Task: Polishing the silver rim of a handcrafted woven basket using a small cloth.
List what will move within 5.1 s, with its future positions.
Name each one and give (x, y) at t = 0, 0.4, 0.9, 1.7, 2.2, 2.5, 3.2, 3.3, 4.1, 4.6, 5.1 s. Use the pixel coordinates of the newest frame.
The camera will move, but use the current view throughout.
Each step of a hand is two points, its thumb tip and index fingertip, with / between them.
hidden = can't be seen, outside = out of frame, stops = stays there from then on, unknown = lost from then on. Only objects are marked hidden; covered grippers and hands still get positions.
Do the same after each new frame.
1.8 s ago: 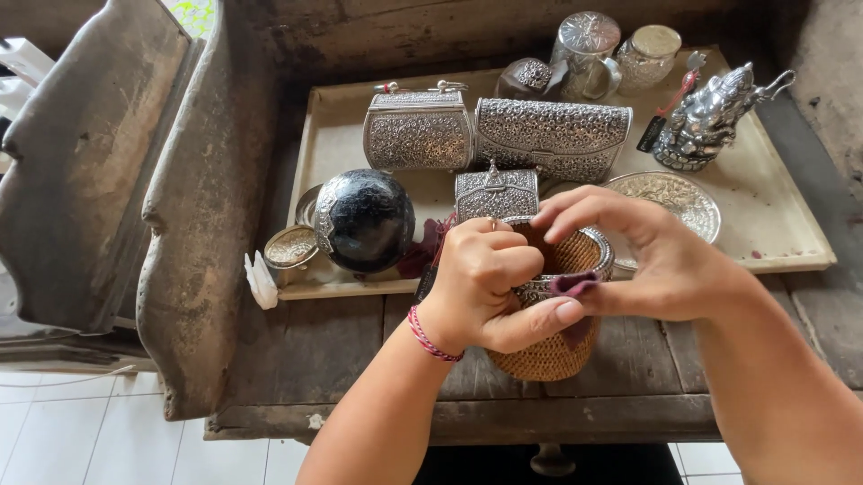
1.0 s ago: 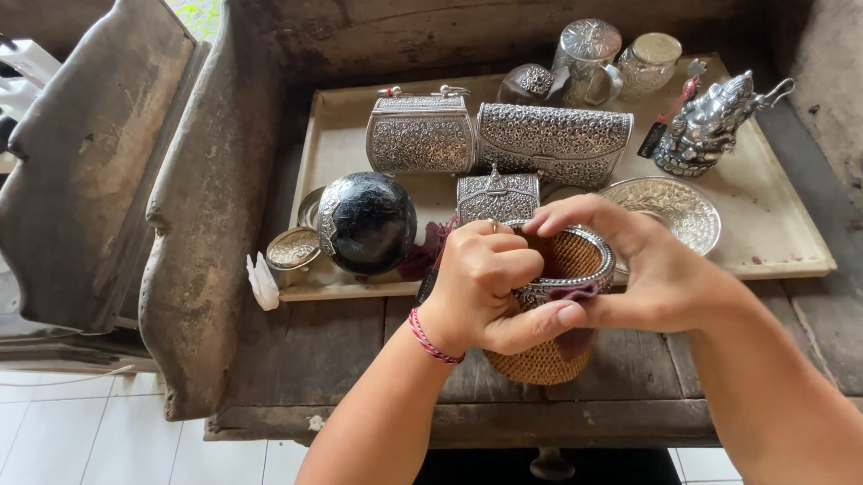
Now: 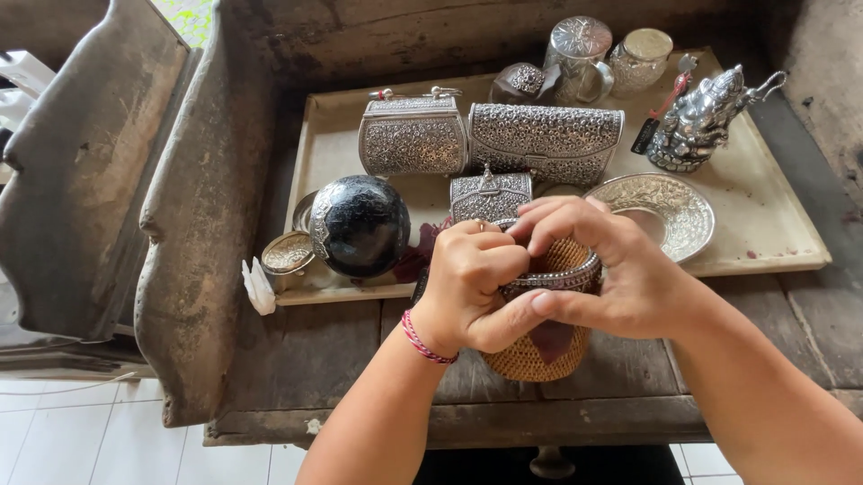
small maroon polishing cloth: (552, 335) (575, 322) (565, 333) (587, 301) (587, 300) (552, 336) (581, 304) (590, 301) (552, 319) stops
left hand: (551, 295)/(491, 294) (548, 298)/(483, 293) (563, 310)/(490, 296) (549, 297)/(480, 289) (554, 304)/(484, 292) (557, 307)/(490, 294) (555, 307)/(485, 292) (558, 312)/(488, 293) (564, 318)/(498, 298) stops
right hand: (537, 302)/(532, 253) (566, 298)/(546, 231) (555, 309)/(532, 242) (584, 279)/(570, 224) (586, 285)/(569, 259) (551, 298)/(547, 282) (581, 288)/(557, 265) (588, 281)/(563, 262) (546, 299)/(539, 272) (544, 302)/(531, 251) (545, 308)/(535, 260)

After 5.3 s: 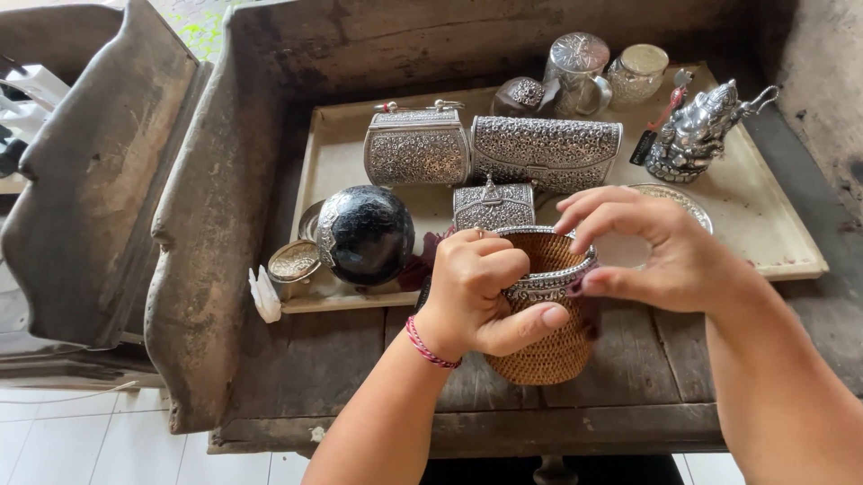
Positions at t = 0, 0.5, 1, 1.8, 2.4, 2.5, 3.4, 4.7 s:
woven basket with silver rim: (539, 313) (541, 313) (540, 313) (531, 294) (517, 282) (506, 262) (420, 168) (525, 260)
small maroon polishing cloth: (588, 309) (589, 308) (566, 323) (554, 474) stops
small maroon polishing cloth: (421, 264) (421, 264) (421, 264) (421, 264) (421, 264) (421, 264) (421, 264) (552, 246)
left hand: (563, 313)/(490, 297) (566, 315)/(491, 298) (566, 309)/(489, 296) (526, 252)/(466, 271) (501, 243)/(461, 269) (471, 229)/(436, 260) (321, 178)/(354, 193) (504, 229)/(494, 242)
right hand: (586, 287)/(574, 256) (590, 288)/(577, 242) (586, 288)/(577, 249) (550, 417)/(565, 399) (622, 336)/(593, 314) (639, 327)/(608, 303) (493, 276)/(489, 271) (566, 241)/(561, 217)

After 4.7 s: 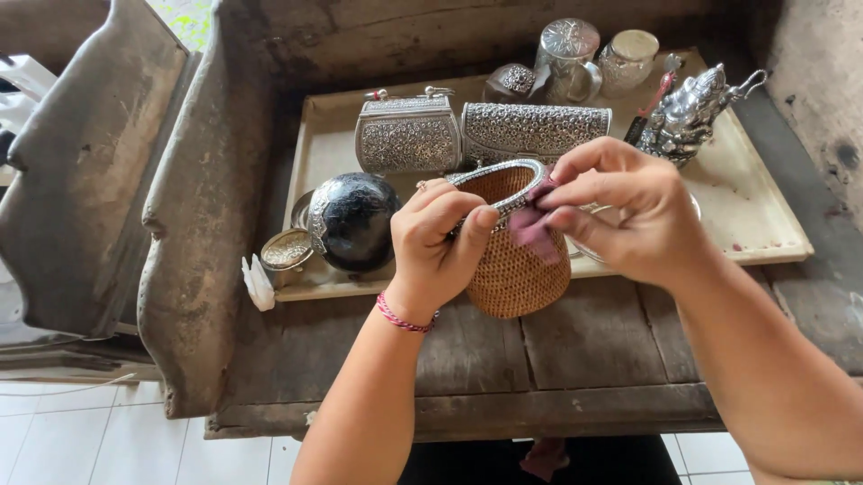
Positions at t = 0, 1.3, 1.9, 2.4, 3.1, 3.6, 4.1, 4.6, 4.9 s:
woven basket with silver rim: (512, 242) (542, 288) (541, 286) (538, 290) (536, 285) (530, 279) (533, 283) stops
small maroon polishing cloth: (535, 225) (557, 259) (565, 242) (565, 250) (565, 236) (562, 232) (563, 240) (559, 242) (573, 240)
left hand: (491, 212)/(483, 226) (510, 228)/(485, 261) (531, 239)/(507, 253) (518, 239)/(490, 268) (515, 240)/(486, 264) (509, 235)/(468, 262) (521, 244)/(477, 265) (526, 249)/(477, 264) (530, 257)/(483, 266)
right hand: (554, 225)/(548, 200) (546, 257)/(545, 256) (565, 260)/(549, 231) (571, 252)/(583, 245) (563, 241)/(568, 227) (569, 239)/(572, 228) (570, 244)/(577, 232) (567, 254)/(560, 229) (580, 247)/(568, 228)

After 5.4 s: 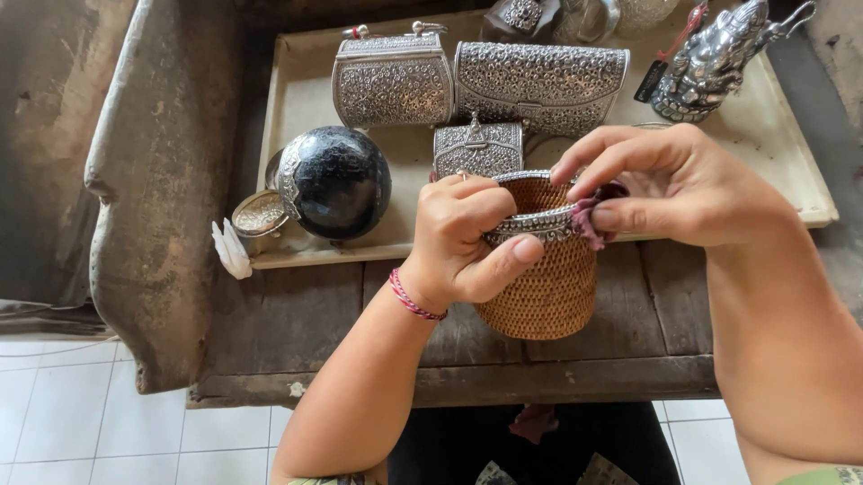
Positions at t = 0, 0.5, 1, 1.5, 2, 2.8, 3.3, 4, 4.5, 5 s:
small maroon polishing cloth: (591, 217) (590, 219) (581, 225) (575, 228) (582, 227) (602, 235) (608, 231) (588, 240) (598, 250) (605, 221)
left hand: (535, 242)/(479, 241) (538, 246)/(476, 240) (542, 251)/(480, 241) (550, 262)/(483, 247) (552, 264)/(485, 246) (555, 269)/(489, 248) (546, 266)/(495, 241) (542, 261)/(487, 242) (519, 240)/(508, 218) (529, 223)/(494, 230)
right hand: (598, 222)/(575, 203) (591, 222)/(577, 208) (579, 232)/(575, 211) (561, 249)/(576, 230) (561, 253)/(581, 234) (607, 241)/(570, 220) (610, 243)/(581, 216) (565, 273)/(586, 249) (593, 262)/(587, 236) (622, 216)/(637, 193)

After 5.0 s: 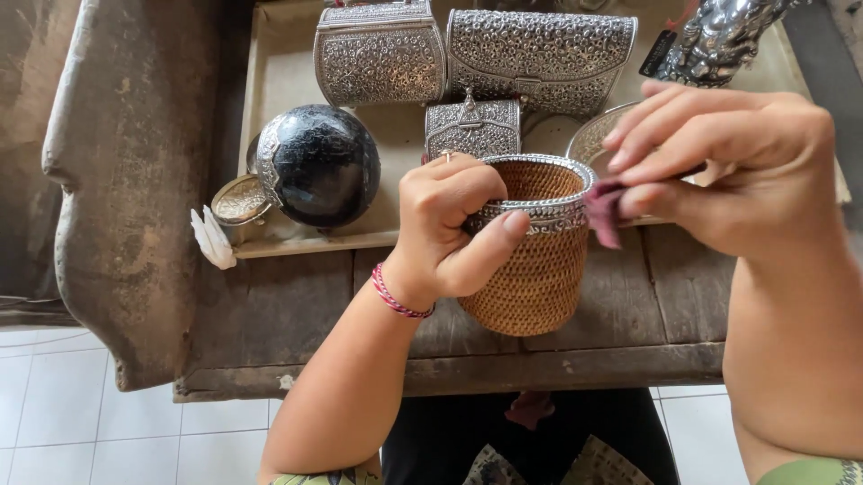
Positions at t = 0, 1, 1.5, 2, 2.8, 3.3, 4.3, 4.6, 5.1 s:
woven basket with silver rim: (526, 248) (534, 253) (530, 255) (531, 255) (526, 255) (529, 252) (532, 252) (526, 261) (508, 258)
small maroon polishing cloth: (605, 210) (548, 220) (552, 215) (547, 221) (564, 225) (566, 222) (593, 215) (556, 214) (549, 208)
left hand: (524, 215)/(487, 220) (544, 244)/(486, 230) (545, 246)/(477, 230) (551, 240)/(486, 233) (539, 245)/(476, 232) (533, 246)/(478, 227) (518, 223)/(502, 200) (543, 234)/(485, 234) (534, 247)/(466, 224)
right hand: (624, 205)/(641, 180) (552, 223)/(564, 208) (561, 228)/(559, 218) (554, 240)/(571, 227) (569, 236)/(559, 216) (569, 238)/(560, 211) (596, 212)/(566, 207) (549, 233)/(557, 222) (540, 234)/(551, 218)

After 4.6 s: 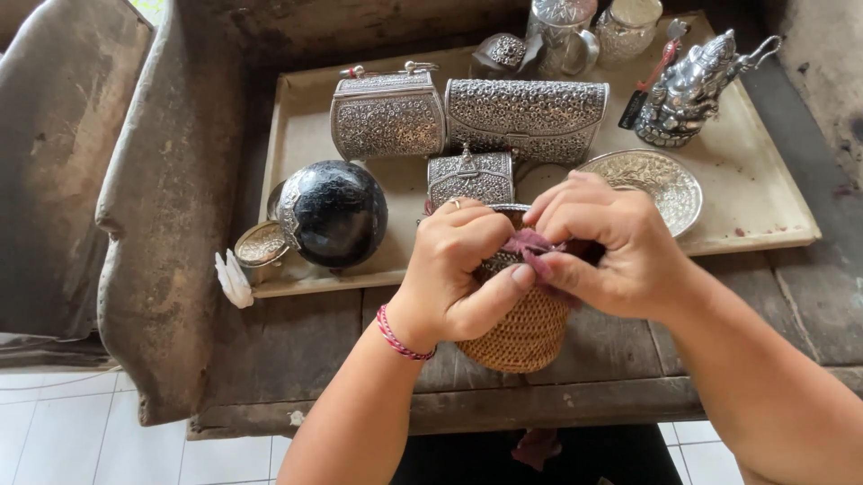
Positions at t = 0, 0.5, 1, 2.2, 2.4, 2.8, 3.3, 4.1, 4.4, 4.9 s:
small maroon polishing cloth: (542, 251) (536, 245) (542, 250) (542, 245) (560, 239) (544, 258) (536, 258) (546, 239) (544, 258) (555, 250)
left hand: (529, 268)/(479, 269) (520, 279)/(462, 261) (520, 278)/(464, 263) (513, 269)/(473, 259) (516, 274)/(479, 259) (529, 290)/(472, 274) (526, 287)/(466, 272) (513, 272)/(473, 259) (524, 288)/(474, 273) (515, 273)/(468, 267)
right hand: (536, 267)/(544, 258) (529, 268)/(539, 255) (546, 266)/(544, 241) (563, 265)/(560, 251) (564, 255)/(556, 220) (524, 275)/(522, 255) (517, 281)/(517, 256) (556, 265)/(545, 229) (527, 275)/(525, 250) (531, 279)/(528, 252)

